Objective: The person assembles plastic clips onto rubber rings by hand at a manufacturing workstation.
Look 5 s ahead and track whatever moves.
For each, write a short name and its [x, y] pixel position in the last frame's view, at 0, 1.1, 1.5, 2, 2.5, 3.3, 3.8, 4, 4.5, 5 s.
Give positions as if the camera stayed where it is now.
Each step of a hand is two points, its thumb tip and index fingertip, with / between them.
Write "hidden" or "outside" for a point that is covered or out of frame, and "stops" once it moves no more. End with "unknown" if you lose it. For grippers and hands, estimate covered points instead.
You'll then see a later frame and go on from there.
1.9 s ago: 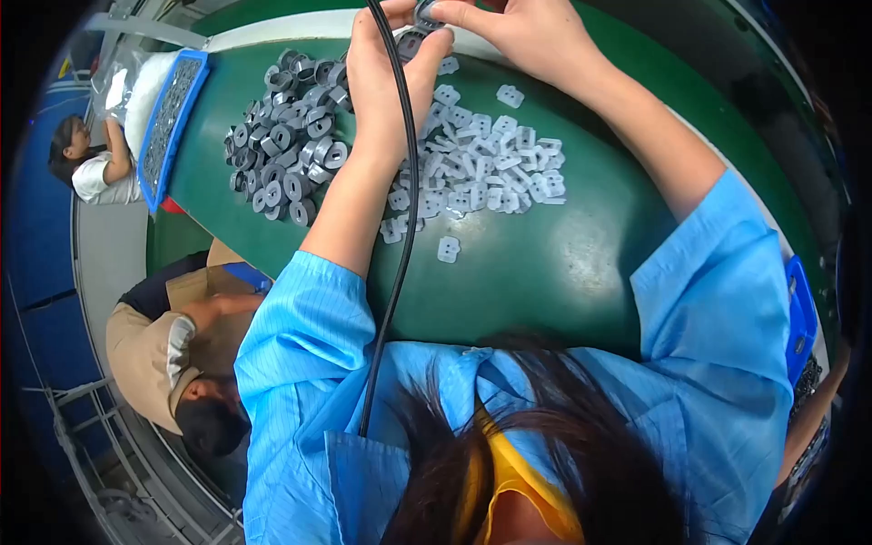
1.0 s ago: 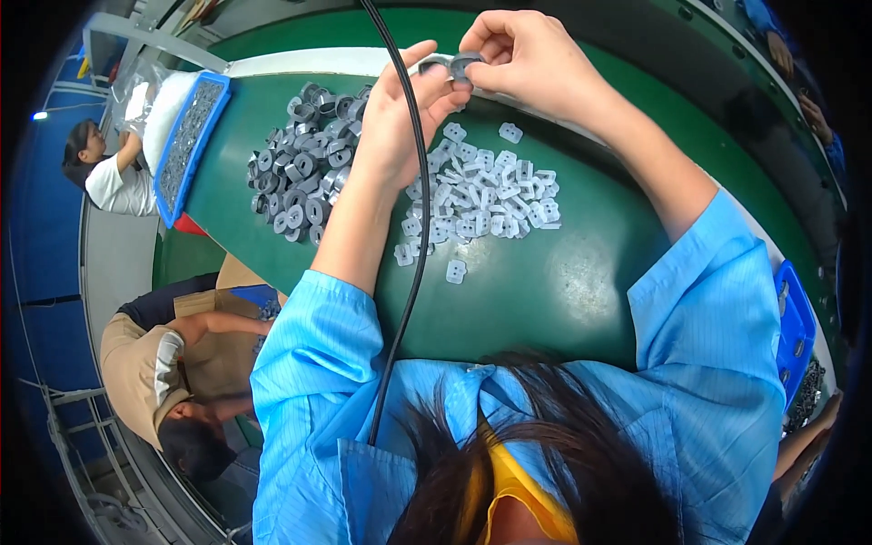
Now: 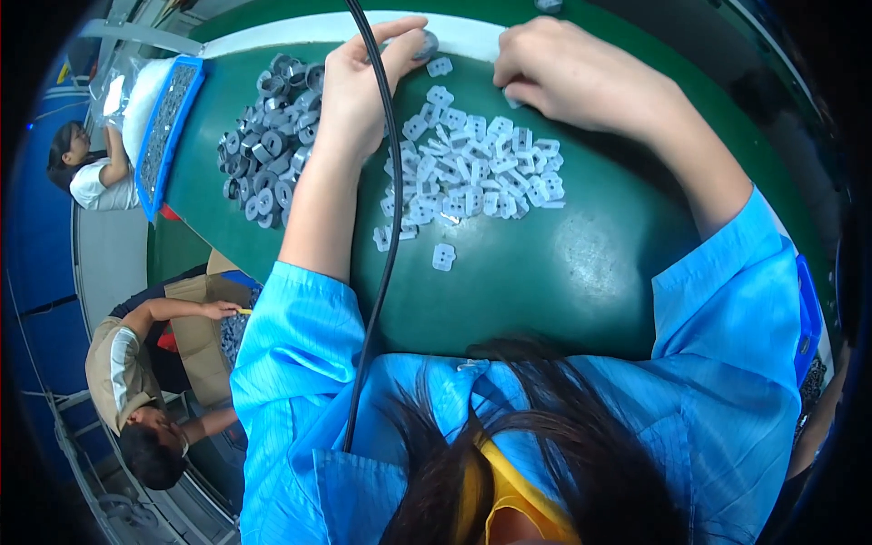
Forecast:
dark grey rubber ring: [424, 45] [433, 32] [470, 50] [444, 36] [473, 72] [471, 51] outside [574, 5] [655, 45] [727, 101]
translucent plastic clip: [512, 98] [437, 29] [471, 50] [445, 35] [474, 71] hidden hidden hidden hidden hidden
left hand: [419, 35]/[418, 18] [465, 43]/[429, 17] [483, 71]/[471, 25] [468, 57]/[442, 21] [480, 100]/[479, 53] [486, 68]/[464, 23] [509, 74]/[498, 21] [509, 73]/[507, 30] [160, 296]/[167, 278] [146, 277]/[172, 239]
right hand: [519, 94]/[516, 85] [445, 25]/[458, 23] [478, 38]/[469, 41] [465, 34]/[464, 29] [483, 77]/[484, 65] [463, 40]/[464, 42] outside outside [495, 5]/outside [483, 10]/outside

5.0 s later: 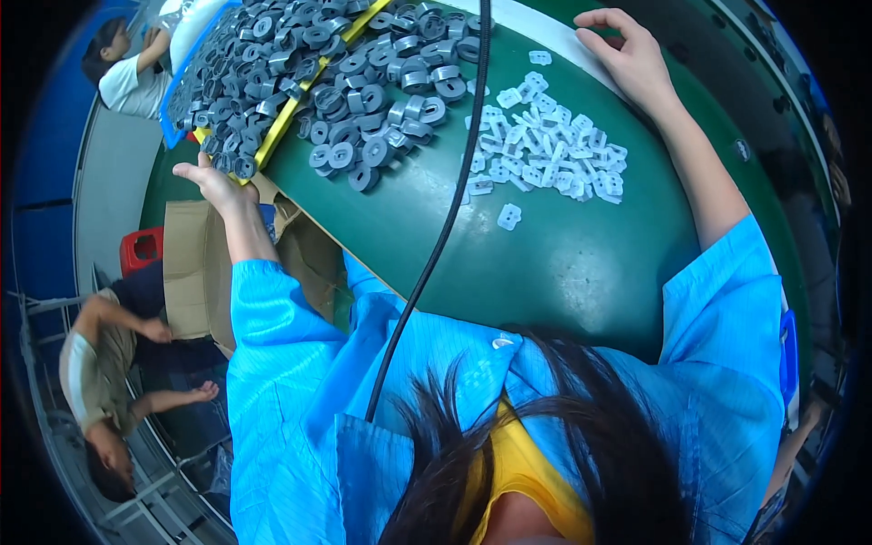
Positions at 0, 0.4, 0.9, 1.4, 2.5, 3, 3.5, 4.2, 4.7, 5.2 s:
dark grey rubber ring: hidden hidden hidden hidden [538, 23] [564, 42] [584, 43] [573, 47] [626, 31] hidden
dark grey rubber ring: hidden hidden hidden hidden [517, 42] [545, 58] [553, 40] [528, 24] [511, 13] [536, 28]
translucent plastic clip: [540, 57] [540, 57] [540, 57] [544, 56] [583, 28] [576, 43] [595, 45] hidden hidden hidden
translucent plastic clip: hidden hidden hidden hidden hidden hidden hidden hidden [537, 86] [562, 63]
left hand: [173, 170]/[208, 144] [175, 177]/[201, 158] [466, 49]/outside outside [558, 45]/[528, 12] [580, 67]/[558, 37] [576, 54]/[563, 29] [541, 2]/[563, 12] [508, 1]/outside [552, 48]/[527, 16]
right hand: [585, 34]/[583, 21] [582, 36]/[581, 26] [574, 33]/[576, 29] [549, 63]/[536, 44] [579, 41]/[578, 48] [577, 41]/[577, 28] [583, 37]/[571, 41] [588, 51]/[594, 35] [619, 29]/[622, 21] [562, 56]/[564, 56]

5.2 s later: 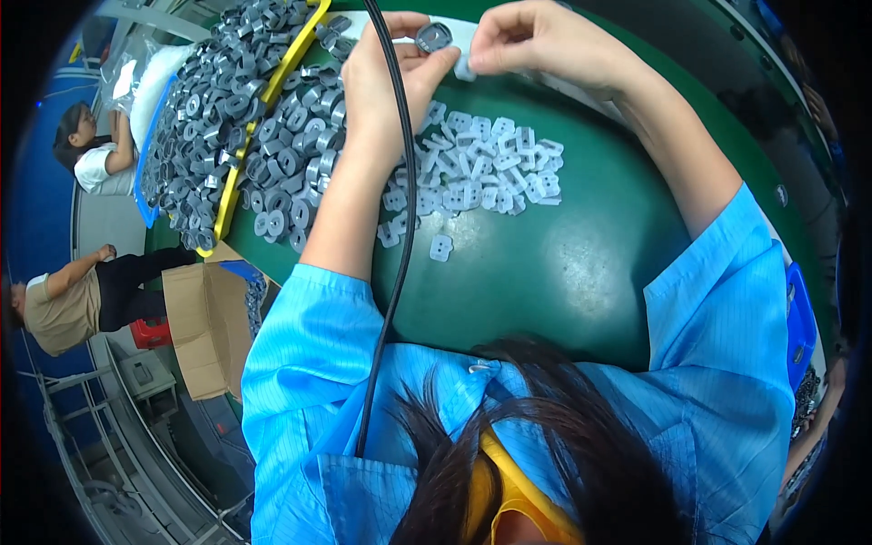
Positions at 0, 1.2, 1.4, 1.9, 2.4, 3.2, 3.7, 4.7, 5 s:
dark grey rubber ring: [433, 37] [475, 52] [483, 69] [461, 36] [468, 53] [475, 56] outside [700, 106] [700, 106]
translucent plastic clip: [465, 67] [477, 50] [483, 65] [460, 38] hidden hidden hidden hidden hidden
left hand: [456, 54]/[422, 27] [499, 66]/[478, 26] [503, 85]/[496, 46] [481, 54]/[441, 17] [504, 74]/[459, 37] [498, 68]/[469, 41] [372, 35]/[330, 23] [399, 22]/[394, 29] [333, 8]/[354, 9]
right hand: [461, 60]/[467, 58] [482, 48]/[475, 45] [491, 72]/[498, 66] [495, 6]/[480, 9] [473, 60]/[459, 38] [480, 68]/[475, 44] outside [557, 191]/[515, 121] [504, 134]/[470, 107]

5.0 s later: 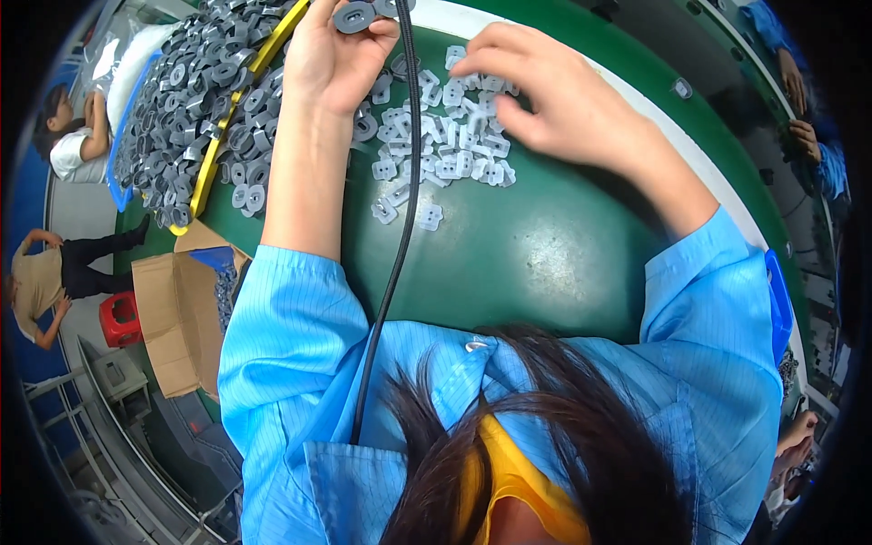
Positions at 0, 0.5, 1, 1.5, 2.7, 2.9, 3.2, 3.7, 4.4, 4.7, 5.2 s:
dark grey rubber ring: [390, 5] [407, 10] [433, 3] [442, 7] [451, 2] [472, 9] [494, 26] [501, 11] hidden hidden hidden
dark grey rubber ring: [353, 16] [367, 30] [390, 26] [403, 27] [420, 29] [432, 34] [434, 42] [439, 34] [417, 36] [415, 39] [467, 26]
translucent plastic clip: hidden hidden hidden outside [447, 5] [466, 10] [487, 29] [493, 12] hidden hidden hidden
translucent plastic clip: hidden hidden hidden hidden hidden hidden hidden hidden hidden [486, 61] [468, 7]
left hand: outside outside [447, 22]/outside [461, 21]/outside [468, 19]/outside [482, 26]/outside [493, 51]/[486, 11] [496, 36]/outside [429, 44]/[425, 1] [419, 50]/[396, 17] [468, 44]/[449, 11]
right hand: [496, 108]/[464, 80] [448, 185]/[444, 174] [460, 50]/[480, 44] [454, 3]/[459, 6] [448, 7]/[453, 5] outside/[455, 3] [489, 25]/[481, 22] [483, 10]/[474, 1] [508, 35]/[528, 28] [494, 75]/[505, 64] [478, 10]/[474, 14]

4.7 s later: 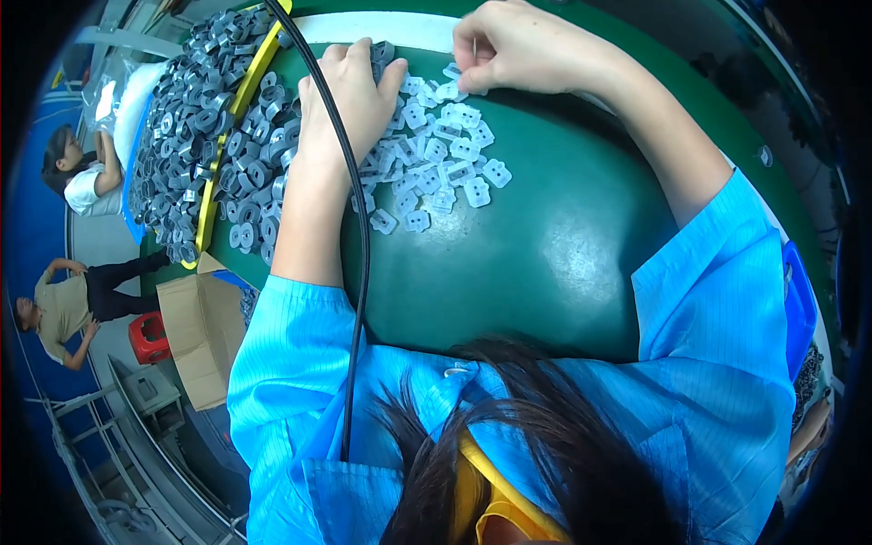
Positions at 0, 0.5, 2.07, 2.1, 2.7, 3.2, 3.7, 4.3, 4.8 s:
dark grey rubber ring: [381, 57] [420, 38] [443, 38] [449, 41] [415, 45] [628, 39] stops
dark grey rubber ring: hidden [397, 58] [411, 55] [413, 56] [386, 51] [391, 42] [410, 45] [412, 47] [441, 42]
translucent plastic clip: [454, 71] [424, 16] [448, 37] [453, 40] hidden hidden hidden hidden hidden
translucent plastic clip: hidden hidden hidden hidden hidden [455, 75] [420, 26] [422, 40] [447, 41]
left hand: [390, 68]/[362, 37] [433, 55]/[410, 23] [457, 53]/[439, 19] [461, 57]/[445, 20] [379, 15]/[415, 5] [382, 23]/[403, 14] [436, 46]/[415, 13] [442, 51]/[424, 19] [442, 57]/[433, 10]
right hand: [462, 84]/[475, 70] [433, 18]/[434, 22] [448, 31]/[451, 35] [454, 36]/[455, 39] [422, 40]/[425, 17] [482, 38]/[470, 15] [425, 28]/[425, 28] [430, 39]/[443, 31] [445, 31]/[444, 35]

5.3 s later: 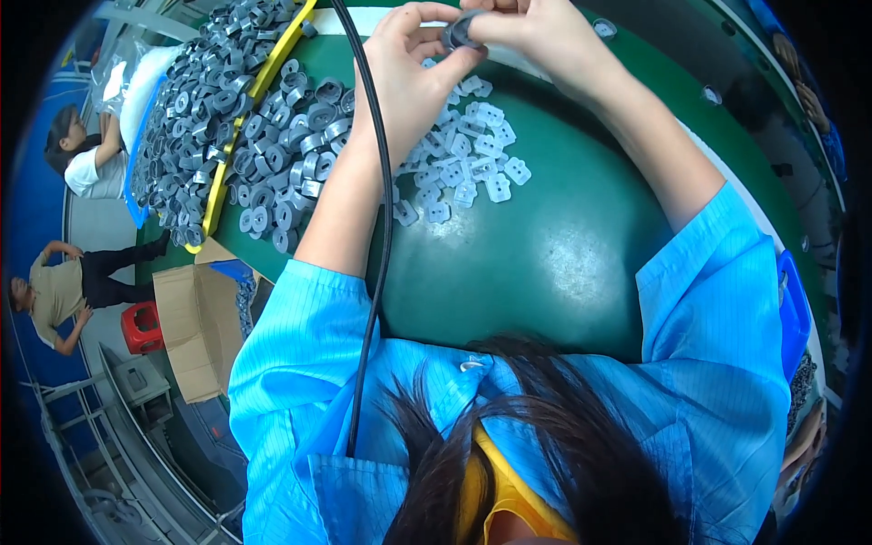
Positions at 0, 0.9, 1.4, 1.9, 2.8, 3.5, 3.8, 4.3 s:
dark grey rubber ring: [463, 30] hidden hidden hidden [651, 60] stops
dark grey rubber ring: hidden [433, 46] [402, 39] hidden hidden [429, 44] [448, 33] [472, 45]
translucent plastic clip: hidden [503, 59] [456, 16] [451, 25] [452, 21] [473, 4] [449, 31] hidden
left hand: [468, 52]/[451, 17] [446, 57]/[440, 27] [451, 33]/[444, 14] [441, 16]/[441, 30] [449, 27]/[450, 24] [457, 58]/[438, 20] [471, 48]/[441, 17] [492, 61]/[472, 22]
right hand: [461, 24]/[463, 14] [505, 77]/[494, 51] [460, 16]/[453, 38] [458, 30]/[456, 36] [459, 26]/[455, 34] [475, 1]/[469, 13] [455, 23]/[463, 26] [467, 39]/[465, 45]

